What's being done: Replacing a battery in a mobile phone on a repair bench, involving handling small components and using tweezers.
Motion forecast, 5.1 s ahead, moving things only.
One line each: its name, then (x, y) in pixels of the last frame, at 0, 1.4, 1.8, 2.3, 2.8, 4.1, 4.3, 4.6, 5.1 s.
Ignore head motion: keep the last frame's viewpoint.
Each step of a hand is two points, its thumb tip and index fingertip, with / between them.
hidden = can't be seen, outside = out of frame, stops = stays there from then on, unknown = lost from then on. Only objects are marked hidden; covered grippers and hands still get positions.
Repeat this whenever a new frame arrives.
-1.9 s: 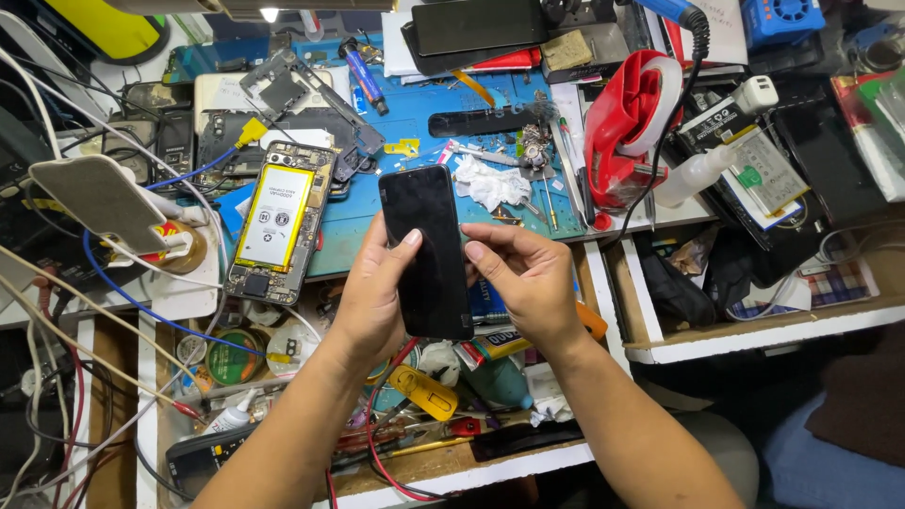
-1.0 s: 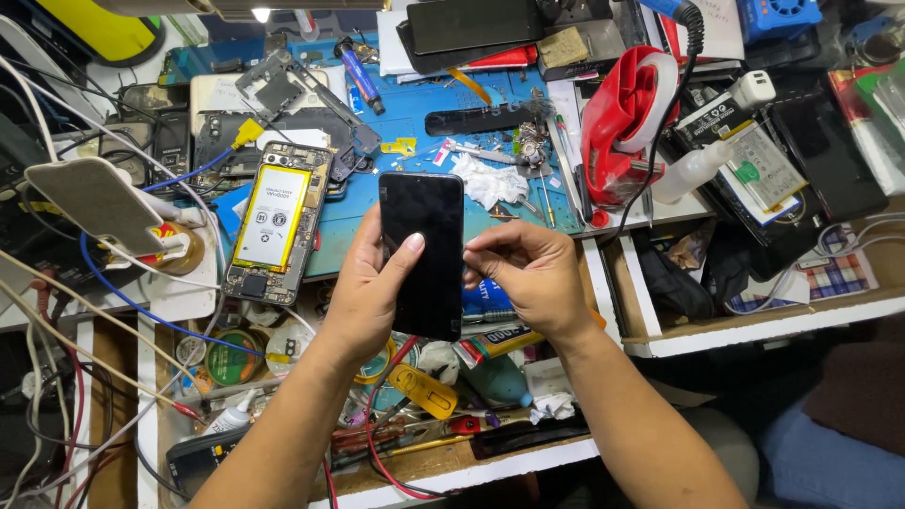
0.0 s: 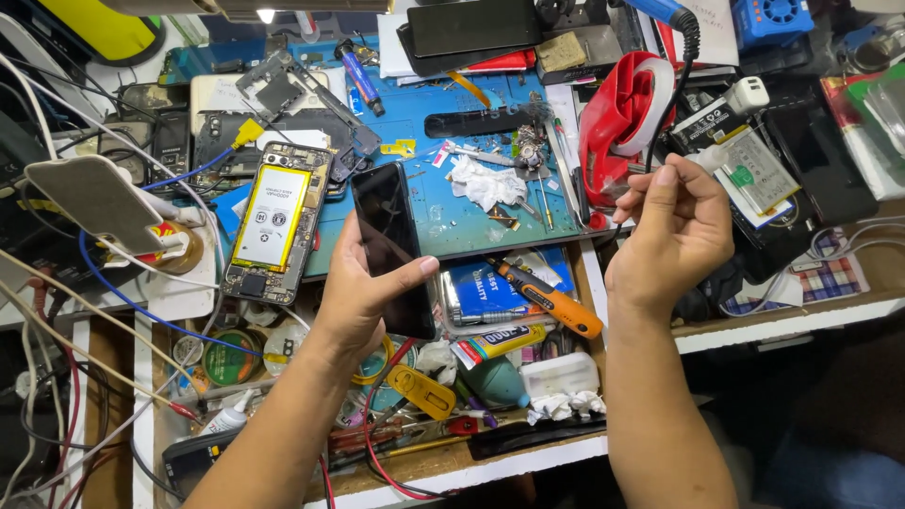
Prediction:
black smartphone: (393, 249) (388, 249) (382, 244) (395, 261) (399, 273) (415, 271) (415, 271) (418, 273) (407, 268)
straight metal tweezers: (482, 156) hidden (550, 187) (495, 163) (477, 251) (473, 274) (472, 275) (478, 275) (506, 244)
left hand: (444, 262)/(400, 199) (414, 243)/(391, 203) (415, 244)/(376, 188) (418, 263)/(383, 193) (437, 262)/(400, 187) (451, 270)/(399, 189) (450, 270)/(400, 190) (451, 272)/(401, 193) (456, 270)/(375, 189)
right hand: (670, 171)/(672, 161) (543, 212)/(532, 207) (590, 150)/(599, 112) (540, 193)/(532, 183) (464, 246)/(453, 232) (445, 253)/(439, 254) (444, 254)/(438, 257) (443, 255)/(437, 258) (459, 252)/(451, 242)

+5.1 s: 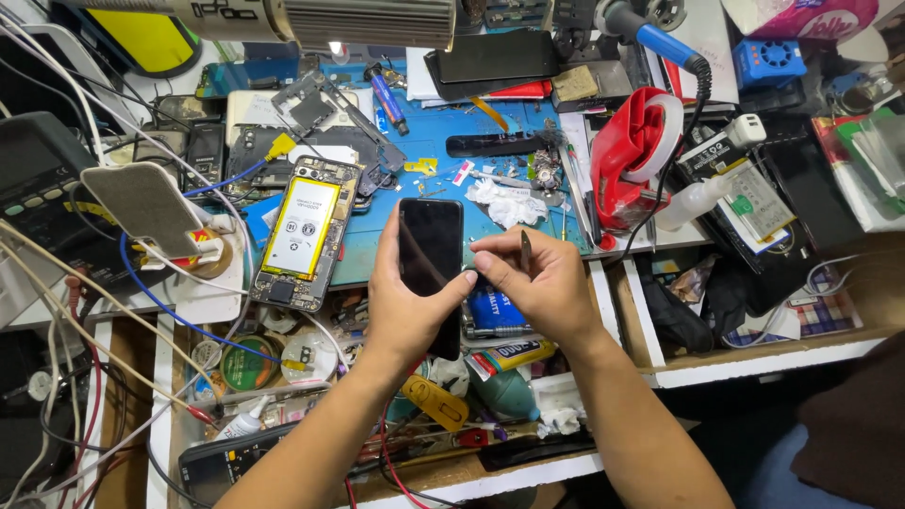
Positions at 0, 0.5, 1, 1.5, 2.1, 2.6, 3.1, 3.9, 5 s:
black smartphone: (430, 274) (426, 269) (421, 256) (446, 239) (450, 239) (439, 242) stops
straight metal tweezers: (526, 254) (534, 248) (580, 230) (579, 225) (576, 223) (546, 241) (519, 171) (518, 189) (518, 189)
tiny phone component: hidden (464, 265) (521, 210) (521, 207) (518, 208) (486, 233) (471, 230) (491, 238) hidden
left hand: (476, 277)/(401, 200) (468, 269)/(382, 191) (460, 289)/(376, 186) (460, 272)/(417, 175) (463, 271)/(435, 186) (478, 239)/(452, 209) (464, 234)/(435, 211) (483, 241)/(467, 215) (380, 101)/(385, 117)
right hand: (480, 260)/(473, 251) (469, 262)/(464, 250) (525, 220)/(522, 213) (530, 217)/(527, 207) (527, 214)/(522, 209) (496, 232)/(497, 222) (540, 205)/(527, 163) (494, 237)/(492, 238) (514, 235)/(511, 234)

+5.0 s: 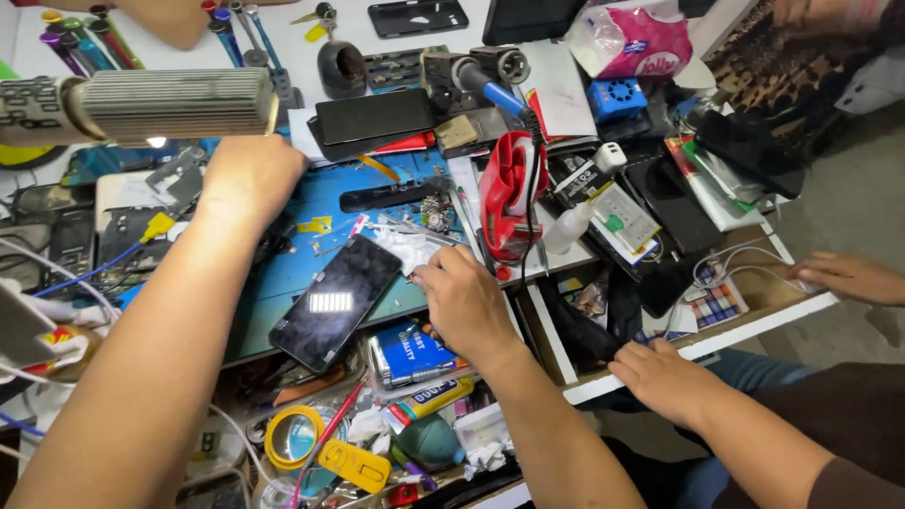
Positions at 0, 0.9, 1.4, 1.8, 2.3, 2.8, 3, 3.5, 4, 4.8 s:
small blue and silver glue tube: hidden hidden hidden hidden (311, 331) (303, 337) (301, 342) (322, 350) (348, 358) (360, 359)
small black tube cap: hidden hidden hidden hidden (325, 299) (317, 304) (317, 307) (346, 320) (371, 340) (380, 343)
left hand: (273, 167)/(281, 181) (255, 178)/(277, 190) (232, 177)/(276, 160) (304, 188)/(311, 178) (315, 335)/(322, 302) (303, 339)/(312, 305) (308, 342)/(314, 308) (335, 354)/(339, 316) (353, 368)/(360, 334) (360, 376)/(363, 342)
right hand: (419, 279)/(417, 278) (441, 277)/(413, 266) (441, 276)/(413, 263) (453, 261)/(427, 250) (463, 258)/(450, 249) (443, 288)/(427, 273) (443, 300)/(427, 279) (394, 291)/(386, 295) (367, 332)/(364, 340) (384, 344)/(381, 337)

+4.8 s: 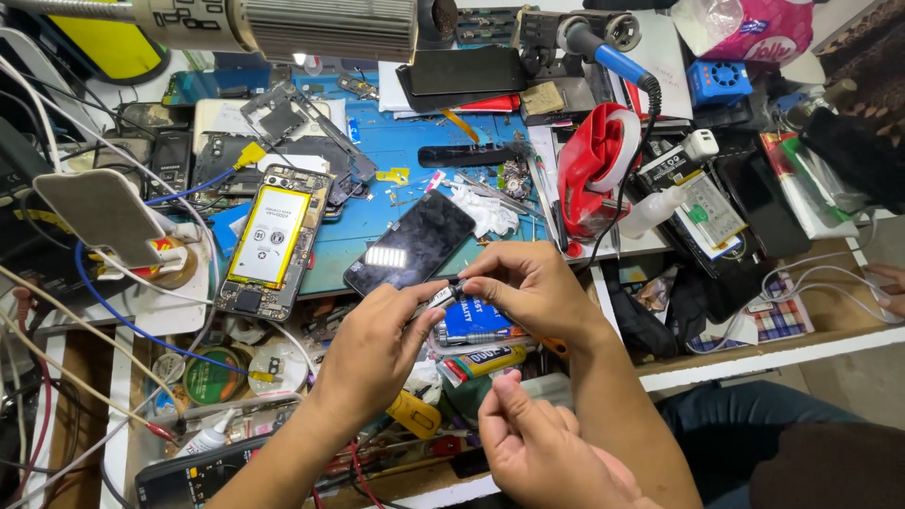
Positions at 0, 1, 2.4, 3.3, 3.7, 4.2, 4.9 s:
small blue and silver glue tube: (440, 297) (408, 286) (391, 277) (382, 274) (390, 276) (383, 277) (373, 276)
small black tube cap: (461, 284) hidden hidden (484, 261) stops
left hand: (438, 313)/(441, 283) (406, 289)/(415, 263) (396, 279)/(399, 251) (390, 285)/(382, 250) (391, 293)/(396, 258) (386, 292)/(391, 257) (378, 288)/(383, 252)
right hand: (465, 286)/(461, 280) (485, 263)/(483, 262) (530, 227)/(533, 227) (676, 212)/(674, 227) (561, 222)/(558, 220) (550, 218)/(557, 210) (537, 198)/(537, 199)

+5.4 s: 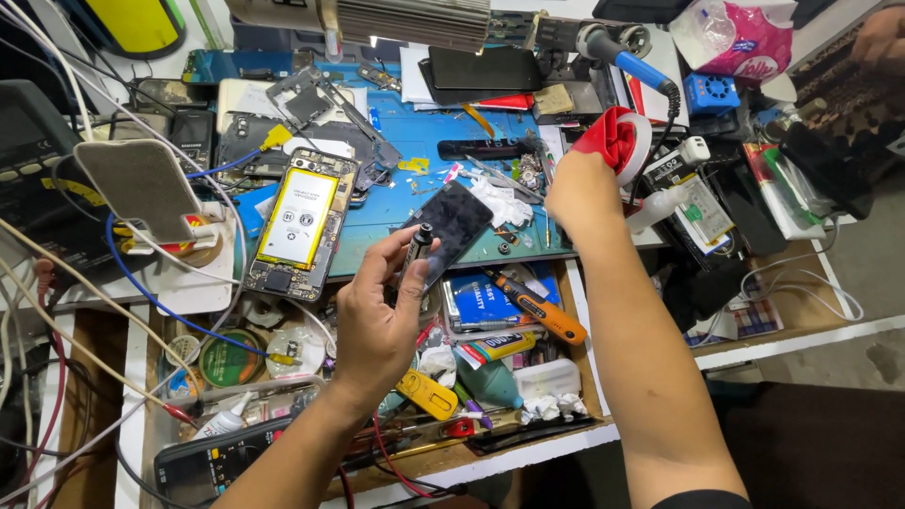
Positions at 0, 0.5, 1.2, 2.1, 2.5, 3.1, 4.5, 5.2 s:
long curved-tip tweezers: (549, 177) (555, 194) (562, 153) (541, 241) (540, 243) (537, 245) (629, 227) (647, 227)
small blue and silver glue tube: (416, 253) (416, 256) (423, 267) (425, 269) (425, 271) (423, 272) (405, 107) (400, 113)
left hand: (421, 266)/(421, 233) (422, 270)/(422, 236) (427, 279)/(424, 245) (438, 273)/(436, 250) (436, 275)/(434, 251) (434, 275)/(434, 252) (414, 118)/(403, 88) (419, 113)/(373, 77)
right hand: (563, 187)/(566, 186) (573, 193)/(566, 194) (570, 181)/(576, 161) (544, 238)/(547, 235) (538, 239)/(543, 234) (534, 241)/(540, 235) (642, 222)/(615, 214) (653, 216)/(623, 211)

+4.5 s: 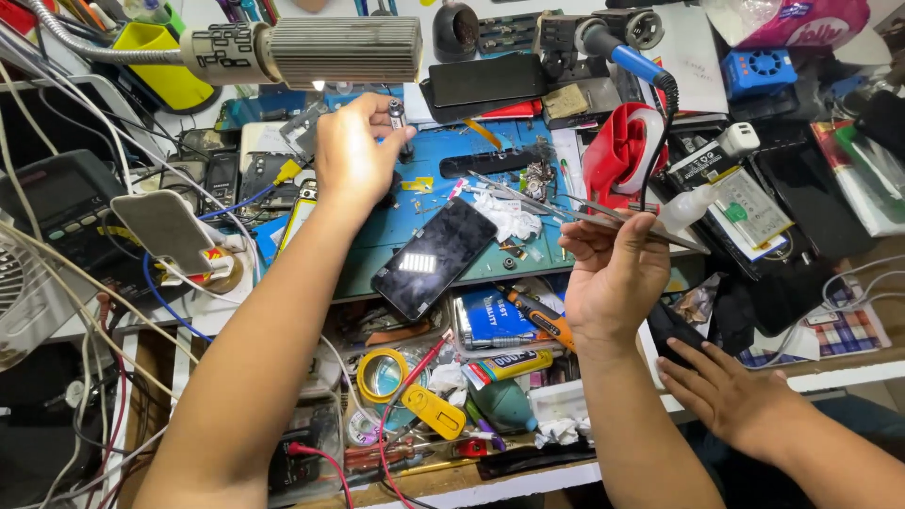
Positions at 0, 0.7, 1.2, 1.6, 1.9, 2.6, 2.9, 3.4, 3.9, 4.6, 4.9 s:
long curved-tip tweezers: (633, 226) (646, 227) (658, 226) (649, 237) (552, 293) (515, 289) (516, 290) (575, 257) (571, 257) stops
tiny phone component: hidden hidden hidden hidden (472, 274) (453, 272) (447, 267) (432, 261) (457, 279) stops
left hand: (408, 133)/(395, 107) (416, 128)/(369, 100) (485, 255)/(489, 249) (491, 253)/(488, 242) (463, 276)/(433, 263) (445, 280)/(407, 261) (435, 271)/(393, 262) (424, 266)/(392, 267) (449, 284)/(424, 278) (453, 288)/(431, 282) (456, 286)/(431, 283)
right hand: (645, 220)/(617, 214) (646, 214)/(619, 210) (657, 214)/(643, 214) (637, 218)/(627, 200) (493, 256)/(511, 244) (454, 276)/(479, 269) (470, 271)/(482, 250) (565, 253)/(524, 244) (551, 248)/(527, 260) (546, 252)/(524, 266) (538, 252)/(518, 268)

